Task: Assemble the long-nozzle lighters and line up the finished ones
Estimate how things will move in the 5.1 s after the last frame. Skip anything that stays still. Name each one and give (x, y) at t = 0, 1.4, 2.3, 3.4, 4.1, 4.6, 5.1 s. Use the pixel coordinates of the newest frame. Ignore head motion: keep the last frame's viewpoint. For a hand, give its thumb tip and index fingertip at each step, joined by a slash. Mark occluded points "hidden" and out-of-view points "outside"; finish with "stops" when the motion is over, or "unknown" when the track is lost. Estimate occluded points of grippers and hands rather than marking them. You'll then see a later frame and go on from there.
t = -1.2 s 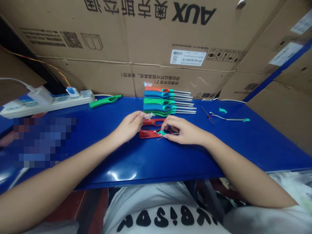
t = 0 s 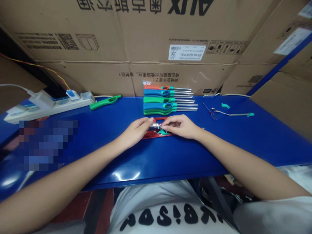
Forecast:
left hand: (156, 119)/(150, 128) (158, 122)/(154, 128) (158, 122)/(154, 129) (160, 124)/(158, 130) stops

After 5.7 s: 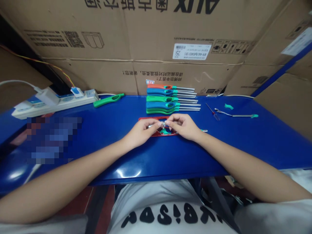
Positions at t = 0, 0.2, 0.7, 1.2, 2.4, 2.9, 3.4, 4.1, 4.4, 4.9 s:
clear lighter fuel tank: (158, 125) (159, 123) (159, 124) (157, 126) (158, 131) stops
left hand: (164, 123)/(163, 130) (163, 121)/(162, 127) (164, 123)/(163, 129) (160, 124)/(161, 126) (161, 132)/(162, 132) (159, 132)/(158, 133) (158, 132)/(159, 132) (158, 133)/(159, 131) (157, 132)/(159, 132) (158, 132)/(157, 126)
right hand: (163, 123)/(167, 126) (165, 119)/(168, 125) (165, 121)/(167, 125) (167, 114)/(168, 118) (165, 129)/(161, 122) (164, 130)/(161, 124) (165, 129)/(162, 123) (168, 122)/(167, 121) (173, 132)/(173, 131) (176, 131)/(175, 131)

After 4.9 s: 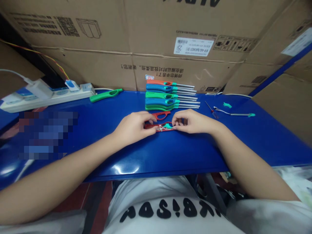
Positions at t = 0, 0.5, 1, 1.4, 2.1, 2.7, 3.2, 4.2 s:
red lighter cover half: (157, 116) (157, 116) (157, 116) (156, 116) (156, 110) (161, 121) (162, 126) (162, 126)
left hand: (157, 128)/(156, 123) (160, 135)/(168, 131) (158, 131)/(167, 130) (151, 120)/(154, 119) (146, 117)/(145, 117) (157, 125)/(156, 119) (155, 132)/(157, 125) (153, 132)/(156, 126)
right hand: (175, 128)/(174, 128) (177, 126)/(177, 125) (177, 126)/(178, 126) (179, 128)/(183, 126) (174, 117)/(168, 107) (170, 126)/(168, 117) (168, 130)/(167, 123) (169, 131)/(168, 124)

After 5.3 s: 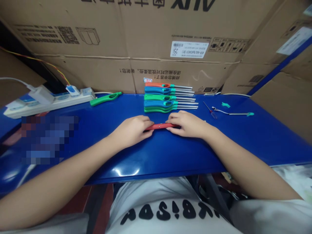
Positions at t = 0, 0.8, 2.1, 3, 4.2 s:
red long-nozzle lighter body: (163, 127) (163, 116) (162, 120) (162, 114) (163, 123)
left hand: (153, 130)/(153, 128) (152, 120)/(150, 115) (152, 124)/(145, 124) (147, 120)/(142, 119) (152, 129)/(145, 129)
right hand: (168, 130)/(166, 126) (172, 119)/(176, 117) (168, 122)/(169, 121) (176, 118)/(176, 116) (173, 123)/(176, 125)

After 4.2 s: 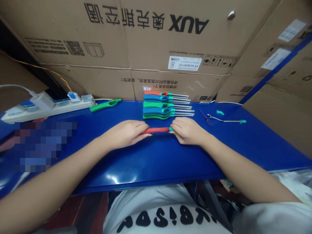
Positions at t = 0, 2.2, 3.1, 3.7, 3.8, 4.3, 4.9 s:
red long-nozzle lighter body: (161, 130) (161, 132) (157, 133) (159, 136) (164, 138) (171, 139) (171, 139)
small screwdriver with translucent red handle: (206, 118) (235, 93) (139, 138) (149, 127) (153, 125) (169, 115) (170, 113)
left hand: (151, 136)/(144, 136) (145, 136)/(148, 130) (142, 139)/(148, 132) (147, 144)/(151, 134) (150, 146)/(155, 136) (159, 134)/(157, 131) (157, 129)/(154, 129)
right hand: (171, 130)/(174, 132) (204, 106)/(206, 108) (142, 137)/(141, 139) (158, 116)/(157, 123) (162, 110)/(162, 120) (176, 96)/(173, 110) (177, 95)/(175, 108)

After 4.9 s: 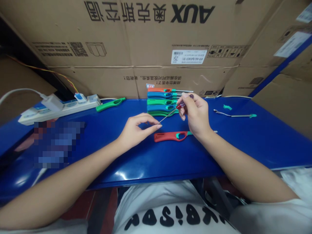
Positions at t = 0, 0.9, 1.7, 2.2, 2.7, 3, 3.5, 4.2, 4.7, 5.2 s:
red long-nozzle lighter body: (176, 136) (174, 136) (174, 136) (174, 136) (168, 138) (168, 138) (168, 138) (164, 139) (167, 139) (170, 138)
small screwdriver with translucent red handle: (176, 109) (170, 119) (167, 118) (169, 114) (163, 120) (163, 121) stops
left hand: (162, 126)/(159, 126) (165, 140)/(165, 140) (165, 139)/(164, 139) (163, 144)/(164, 131) (161, 144)/(161, 141) (161, 143)/(161, 140) (160, 143)/(163, 140) (161, 143)/(161, 139) stops
right hand: (182, 90)/(179, 104) (164, 119)/(161, 107) (165, 120)/(159, 105) (167, 112)/(165, 94) (161, 121)/(157, 105) (162, 121)/(157, 106) (161, 122)/(155, 108) (161, 127)/(151, 110) (160, 123)/(153, 107) (164, 119)/(152, 109)

